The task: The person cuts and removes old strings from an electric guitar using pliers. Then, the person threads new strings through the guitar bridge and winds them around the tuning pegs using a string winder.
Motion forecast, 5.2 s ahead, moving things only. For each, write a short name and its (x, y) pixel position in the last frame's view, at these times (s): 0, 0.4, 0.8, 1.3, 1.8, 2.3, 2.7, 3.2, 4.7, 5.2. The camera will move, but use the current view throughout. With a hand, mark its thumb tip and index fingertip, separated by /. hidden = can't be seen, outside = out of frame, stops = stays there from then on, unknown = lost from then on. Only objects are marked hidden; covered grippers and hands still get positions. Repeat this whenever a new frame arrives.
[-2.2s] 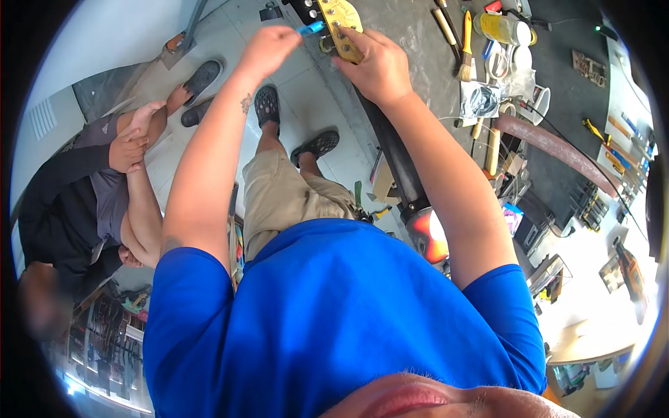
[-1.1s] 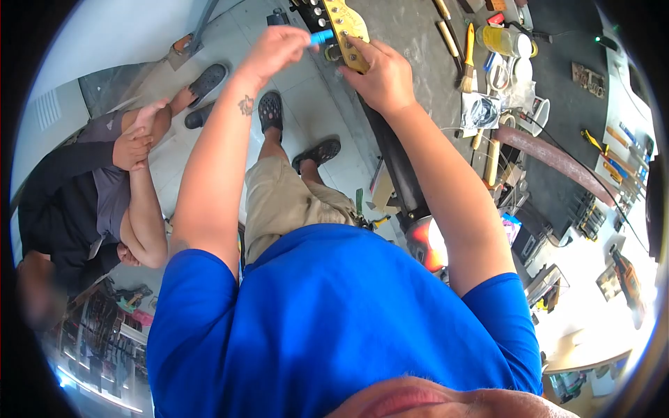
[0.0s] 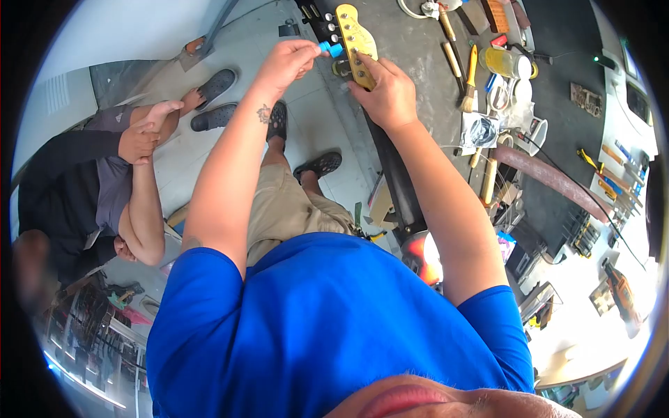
right hand: (354, 84)/(360, 59) (354, 85)/(361, 54) (357, 86)/(360, 58) (375, 101)/(380, 73) (389, 121)/(391, 98) (388, 119)/(390, 99) (391, 118)/(390, 101) (392, 120)/(392, 99) (395, 127)/(391, 95) (399, 126)/(394, 93)

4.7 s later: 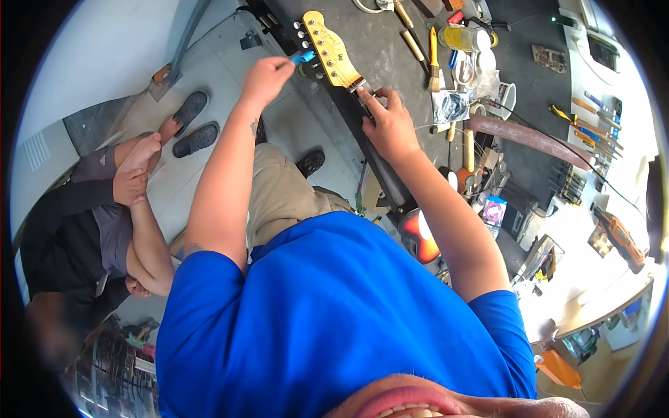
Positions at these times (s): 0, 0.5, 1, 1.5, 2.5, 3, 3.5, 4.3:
blue string winder: (303, 59) (307, 53) (308, 59) (303, 53) (360, 167) (343, 192) (320, 199) (370, 189)
left hand: (295, 66)/(295, 69) (297, 59)/(300, 62) (300, 69)/(301, 78) (299, 46)/(303, 56) (359, 166)/(352, 171) (340, 196)/(334, 199) (315, 203)/(312, 205) (367, 193)/(361, 192)
right hand: (370, 120)/(361, 92) (374, 118)/(364, 90) (377, 126)/(372, 96) (394, 150)/(406, 129) (529, 251)/(529, 246) (544, 229)/(538, 222) (514, 161)/(523, 152) (450, 235)/(452, 234)

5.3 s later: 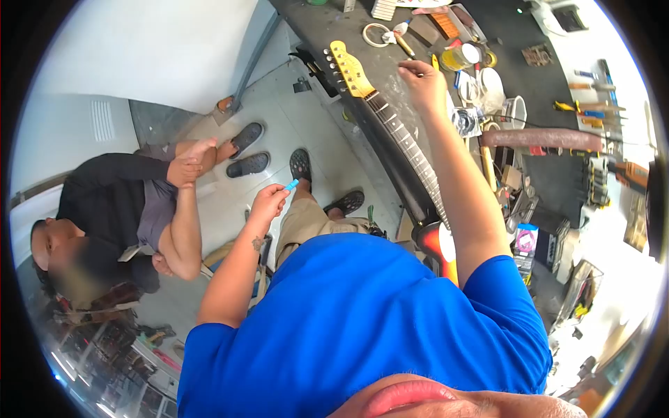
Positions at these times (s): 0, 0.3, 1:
blue string winder: (291, 186) (278, 172) (274, 119)
thin metal guitar string: (402, 75) (359, 65) (344, 58)
left hand: (287, 191)/(288, 193) (275, 177)/(276, 179) (269, 123)/(271, 127)
right hand: (401, 72)/(401, 66) (358, 64)/(360, 61) (349, 60)/(347, 55)

